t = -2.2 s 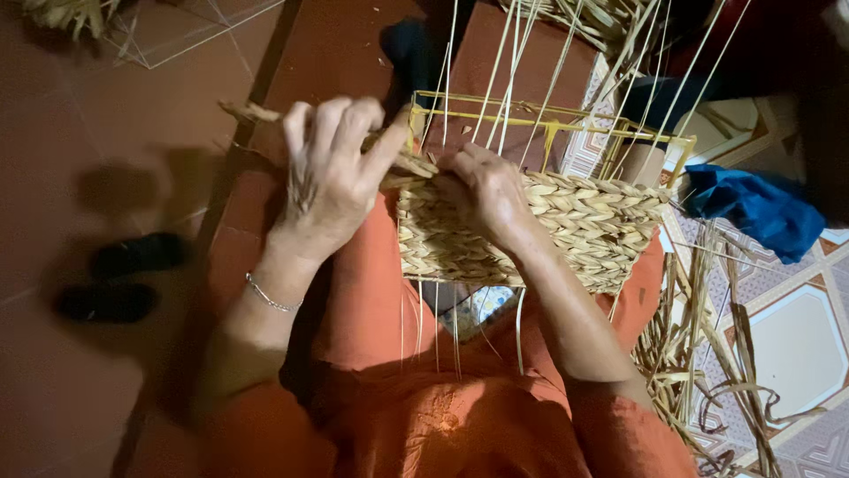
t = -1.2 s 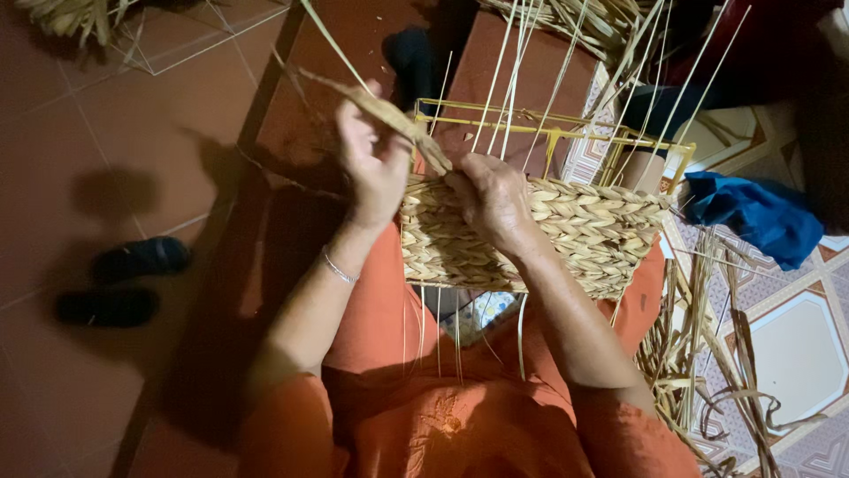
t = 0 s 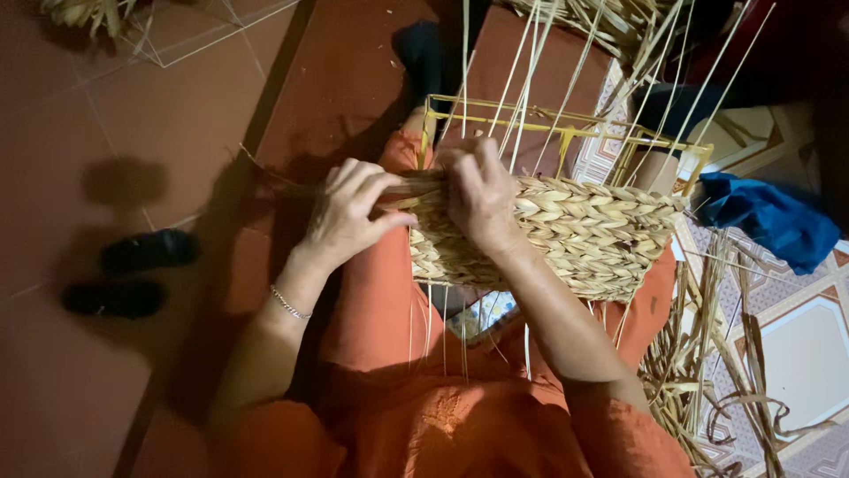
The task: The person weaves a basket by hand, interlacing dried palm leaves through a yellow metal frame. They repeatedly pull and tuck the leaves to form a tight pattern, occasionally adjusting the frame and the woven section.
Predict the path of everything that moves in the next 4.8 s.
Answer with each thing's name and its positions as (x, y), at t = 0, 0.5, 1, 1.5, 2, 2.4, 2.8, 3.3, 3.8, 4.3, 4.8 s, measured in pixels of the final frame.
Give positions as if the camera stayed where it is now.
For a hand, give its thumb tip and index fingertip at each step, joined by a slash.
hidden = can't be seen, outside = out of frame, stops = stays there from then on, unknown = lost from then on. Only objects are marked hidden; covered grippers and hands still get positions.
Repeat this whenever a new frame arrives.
long dried palm leaf: (378, 190) (356, 174) (401, 49) (411, 63) (429, 58) (435, 58) (376, 121) (315, 186) (358, 156) (321, 131) (357, 385)
short dried palm leaf: hidden hidden (406, 112) (406, 126) (412, 108) (400, 90) (411, 115) (382, 127) (358, 132) hidden hidden
left hand: (404, 211)/(388, 188) (384, 174)/(381, 172) (423, 149)/(422, 151) (382, 154)/(368, 159) (386, 166)/(390, 140) (421, 153)/(440, 138) (416, 146)/(429, 130) (369, 146)/(371, 112) (300, 113)/(313, 125) (193, 100)/(239, 112) (467, 327)/(476, 313)
right hand: (453, 161)/(454, 154) (434, 185)/(439, 175) (449, 170)/(466, 177) (447, 162)/(457, 157) (449, 149)/(449, 136) (408, 176)/(431, 146) (398, 188)/(428, 174) (527, 218)/(524, 212) (522, 221)/(520, 219) (519, 224)/(519, 220) (443, 206)/(433, 191)

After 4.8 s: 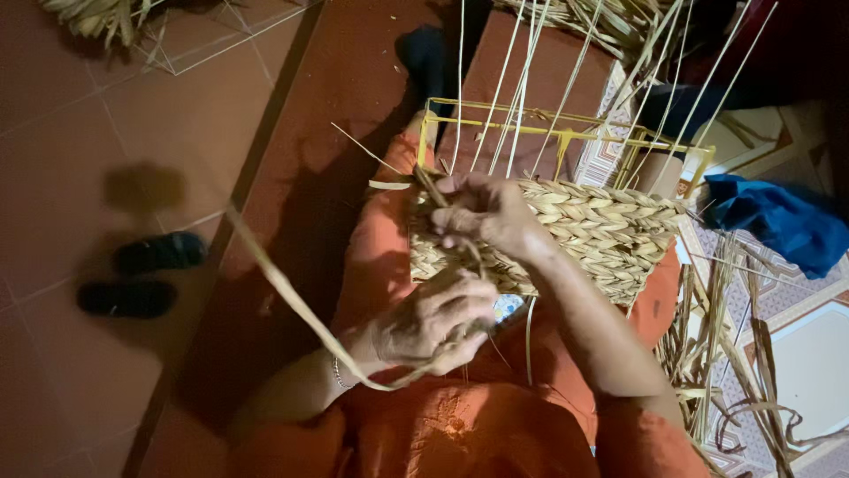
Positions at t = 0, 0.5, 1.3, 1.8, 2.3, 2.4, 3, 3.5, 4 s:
woven basket on yellow metal frame: (550, 216) (555, 218) (557, 211) (550, 211) (549, 211) (548, 213) (546, 214) (537, 217) (505, 196)
long dried palm leaf: (365, 378) (559, 274) (557, 278) (478, 336) stops
short dried palm leaf: hidden hidden (469, 178) (465, 269) (472, 258) (470, 258) (477, 268) (443, 257) (401, 243)
thin dried palm leaf: (391, 185) (404, 180) (392, 139) (441, 149) (446, 124) (442, 131) (529, 167) (552, 202) (552, 202)
left hand: (475, 323)/(484, 309) (405, 192)/(409, 195) (411, 155)/(406, 153) (418, 155)/(432, 149) (423, 151)/(436, 142) (426, 155)/(438, 141) (441, 159)/(438, 127) (437, 156)/(440, 134) (417, 145)/(417, 130)
right hand: (453, 204)/(443, 191) (508, 193)/(512, 186) (521, 204)/(521, 210) (440, 212)/(451, 214) (441, 148)/(457, 107) (435, 150)/(449, 108) (623, 208)/(639, 200) (735, 291)/(745, 286) (695, 320)/(700, 317)

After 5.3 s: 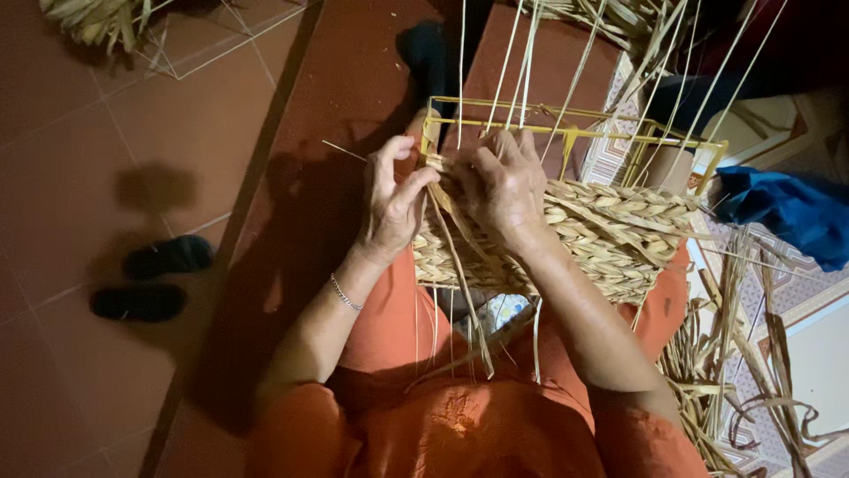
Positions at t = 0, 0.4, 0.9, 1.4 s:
long dried palm leaf: (484, 351) (484, 351) (484, 339) (551, 155)
short dried palm leaf: (460, 276) (470, 240) (471, 185) (505, 231)
thin dried palm leaf: (564, 203) (576, 197) (585, 217) hidden
spare dried palm leaf: (597, 226) (609, 217) (590, 254) (559, 260)
left hand: (424, 182)/(431, 173) (423, 171)/(441, 159) (443, 174)/(456, 152) (461, 195)/(457, 169)
right hand: (461, 170)/(467, 162) (472, 159)/(473, 149) (507, 183)/(490, 164) (521, 156)/(510, 144)

